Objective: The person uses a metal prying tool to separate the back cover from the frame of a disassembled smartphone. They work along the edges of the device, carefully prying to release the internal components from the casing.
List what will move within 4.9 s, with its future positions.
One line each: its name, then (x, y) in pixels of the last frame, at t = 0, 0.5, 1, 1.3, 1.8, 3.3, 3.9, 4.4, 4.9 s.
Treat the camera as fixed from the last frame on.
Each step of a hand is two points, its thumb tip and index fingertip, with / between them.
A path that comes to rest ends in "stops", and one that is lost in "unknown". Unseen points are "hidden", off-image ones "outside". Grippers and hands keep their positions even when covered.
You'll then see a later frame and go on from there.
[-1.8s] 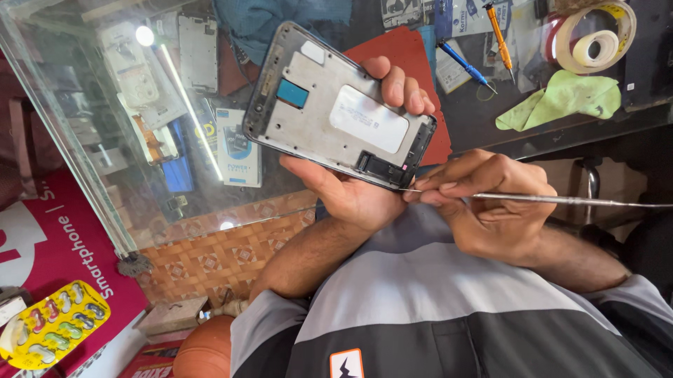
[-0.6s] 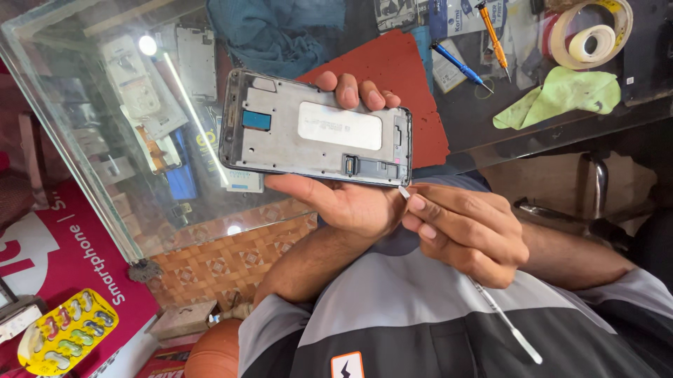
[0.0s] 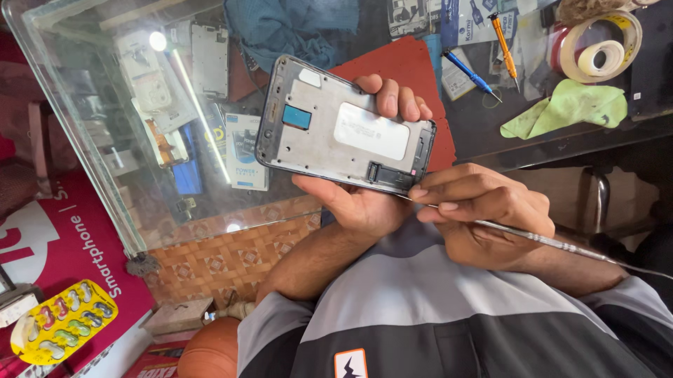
disassembled smartphone frame: (345, 126) (344, 123) (346, 128) (346, 130) (351, 116) (357, 160) (360, 184) (338, 164) (341, 138)
metal prying tool: (534, 237) (502, 227) (513, 273) (479, 283) (529, 161) (438, 132) (461, 153) (560, 147) (546, 155)
left hand: (285, 188)/(380, 106) (291, 188)/(384, 103) (291, 194)/(377, 107) (290, 192)/(373, 104) (328, 140)/(364, 90) (326, 159)/(365, 149) (362, 170)/(340, 128) (352, 155)/(316, 110) (370, 150)/(362, 124)
right hand: (420, 201)/(457, 204) (410, 194)/(444, 200) (412, 207)/(448, 214) (420, 209)/(444, 227) (436, 164)/(453, 159) (404, 125)/(401, 99) (430, 133)/(432, 106) (475, 146)/(473, 134) (443, 147)/(460, 143)

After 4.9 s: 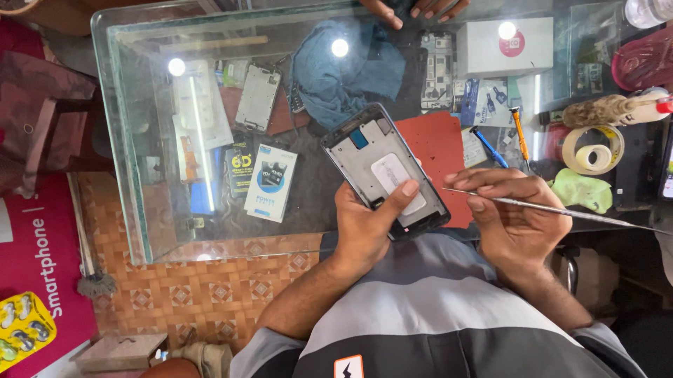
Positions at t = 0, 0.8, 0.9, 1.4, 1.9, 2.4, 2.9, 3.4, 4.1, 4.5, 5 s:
disassembled smartphone frame: (385, 172) (390, 175) (390, 176) (393, 182) (395, 190) (392, 187) (395, 189) (409, 208) (397, 185) (391, 172) (402, 163)
metal prying tool: (555, 210) (528, 232) (517, 242) (535, 234) (549, 224) (521, 240) (505, 256) (562, 187) (554, 180) (497, 142) (489, 163)
left hand: (409, 186)/(404, 165) (413, 191)/(411, 180) (412, 192)/(410, 180) (417, 199)/(415, 187) (418, 204)/(414, 188) (416, 202)/(413, 186) (420, 206)/(416, 193) (424, 231)/(432, 216) outside (392, 200)/(399, 170) (401, 176)/(394, 146)
right hand: (473, 193)/(487, 192) (451, 187)/(468, 187) (446, 187)/(465, 190) (444, 184)/(463, 193) (458, 190)/(475, 195) (442, 190)/(463, 196) (436, 181)/(456, 199) (499, 171)/(504, 177) (487, 167)/(494, 179) (458, 177)/(473, 153) (472, 164)/(481, 162)

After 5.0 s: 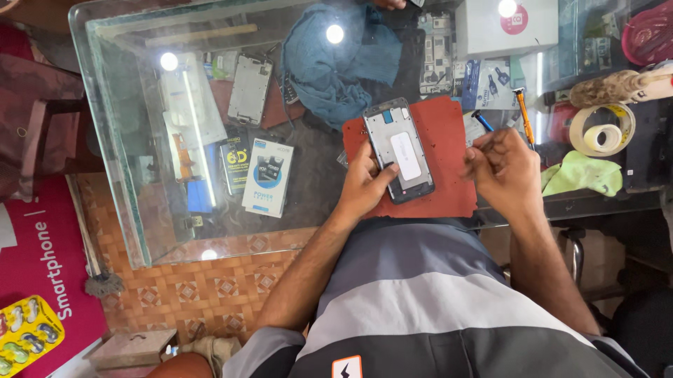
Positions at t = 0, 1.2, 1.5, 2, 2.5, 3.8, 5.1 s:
disassembled smartphone frame: (399, 150) (402, 154) (408, 156) (411, 157) (405, 153) (439, 184) (418, 179)
metal prying tool: (489, 147) (545, 149) (544, 149) (541, 150) (518, 171) (504, 236) (482, 225)
left hand: (397, 164)/(390, 133) (406, 173)/(398, 137) (387, 163)/(398, 140) (356, 160)/(395, 138) (393, 173)/(395, 136) (407, 222)/(422, 186) (389, 213)/(401, 174)
right hand: (471, 149)/(480, 146) (474, 151)/(483, 149) (472, 152)/(480, 149) (471, 151)/(475, 146) (479, 149)/(467, 143) (461, 215)/(466, 185) (435, 199)/(437, 175)

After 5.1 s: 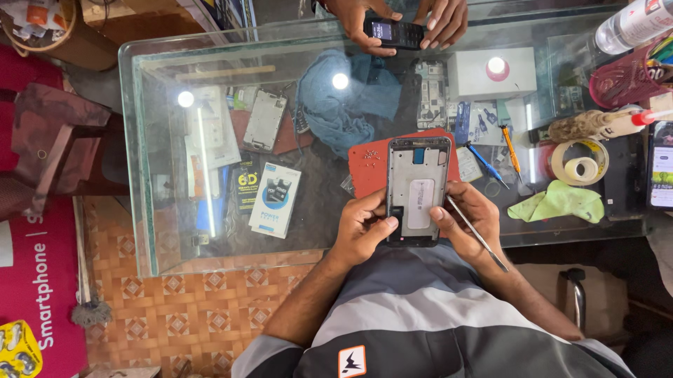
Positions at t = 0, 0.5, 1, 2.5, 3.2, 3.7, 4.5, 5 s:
disassembled smartphone frame: (417, 191) (418, 191) (418, 200) (386, 179) stops
metal prying tool: (476, 233) (477, 232) (487, 217) (464, 199) (472, 183) (469, 186) (454, 192) (469, 154)
left hand: (392, 220)/(402, 186) (392, 215)/(404, 185) (387, 218)/(402, 188) (378, 167)/(367, 161) (381, 164)/(371, 154) (379, 165)/(370, 156) (379, 165)/(372, 161) (383, 167)/(376, 162)
right hand: (433, 209)/(435, 190) (435, 207)/(436, 194) (453, 194)/(449, 174) (443, 182)/(445, 167) (435, 181)/(439, 176) (434, 183)/(437, 179) (427, 174)/(425, 175) (430, 170)/(432, 165)

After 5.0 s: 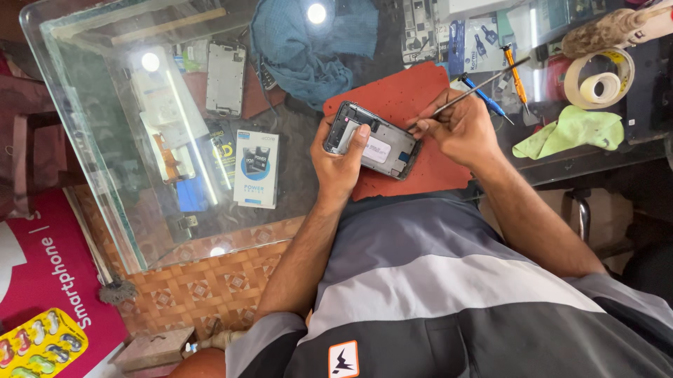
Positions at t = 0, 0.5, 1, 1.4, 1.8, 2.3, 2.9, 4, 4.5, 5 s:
disassembled smartphone frame: (372, 141) (373, 141) (371, 146) (362, 160) (368, 176) (361, 136) (364, 126) (413, 187) stops
metal prying tool: (467, 94) (469, 99) (456, 106) (518, 100) (510, 103) (508, 102) (513, 121) (560, 165) (555, 172) (540, 183)
left hand: (364, 128)/(356, 122) (364, 125)/(356, 117) (361, 131)/(360, 119) (327, 158)/(329, 136) (327, 177)/(332, 161) (321, 128)/(326, 106) (326, 137)/(312, 98) (383, 158)/(434, 169) (384, 164)/(434, 177) (385, 165)/(434, 172)
right hand: (422, 121)/(424, 115) (425, 122)/(433, 117) (424, 127)/(423, 129) (467, 118)/(473, 115) (459, 121)/(465, 117) (464, 117)/(466, 111) (465, 132)/(463, 131) (476, 135)/(483, 126) (463, 143)/(480, 143) (459, 149)/(472, 152)

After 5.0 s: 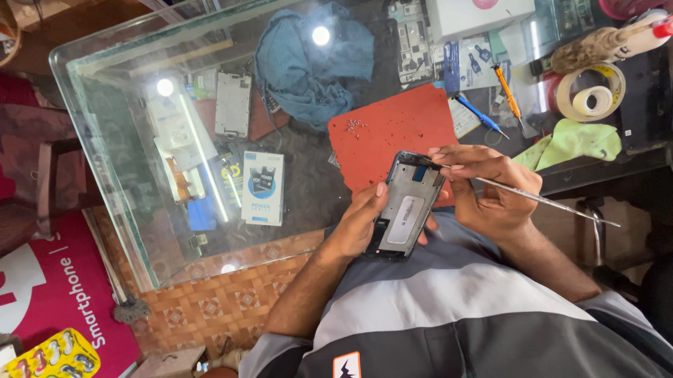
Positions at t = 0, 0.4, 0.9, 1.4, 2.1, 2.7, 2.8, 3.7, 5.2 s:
disassembled smartphone frame: (405, 205) (402, 208) (399, 211) (403, 212) (410, 225) (408, 219) (406, 219) (401, 218) (394, 213)
metal prying tool: (526, 195) (524, 197) (517, 204) (519, 207) (501, 174) (555, 168) (556, 180) (524, 214) (499, 209)
left hand: (379, 181)/(428, 187) (364, 164)/(433, 178) (376, 164)/(430, 184) (381, 168)/(429, 190) (387, 188)/(435, 197) (377, 182)/(433, 188) (374, 181)/(431, 185) (376, 176)/(428, 193) (366, 176)/(408, 190)
right hand: (448, 165)/(460, 167) (445, 172)/(454, 171) (442, 174)/(456, 175) (444, 175)/(459, 173) (438, 173)/(454, 175) (463, 174)/(476, 169) (467, 177)/(485, 163) (446, 176)/(460, 179) (434, 181)/(451, 178)

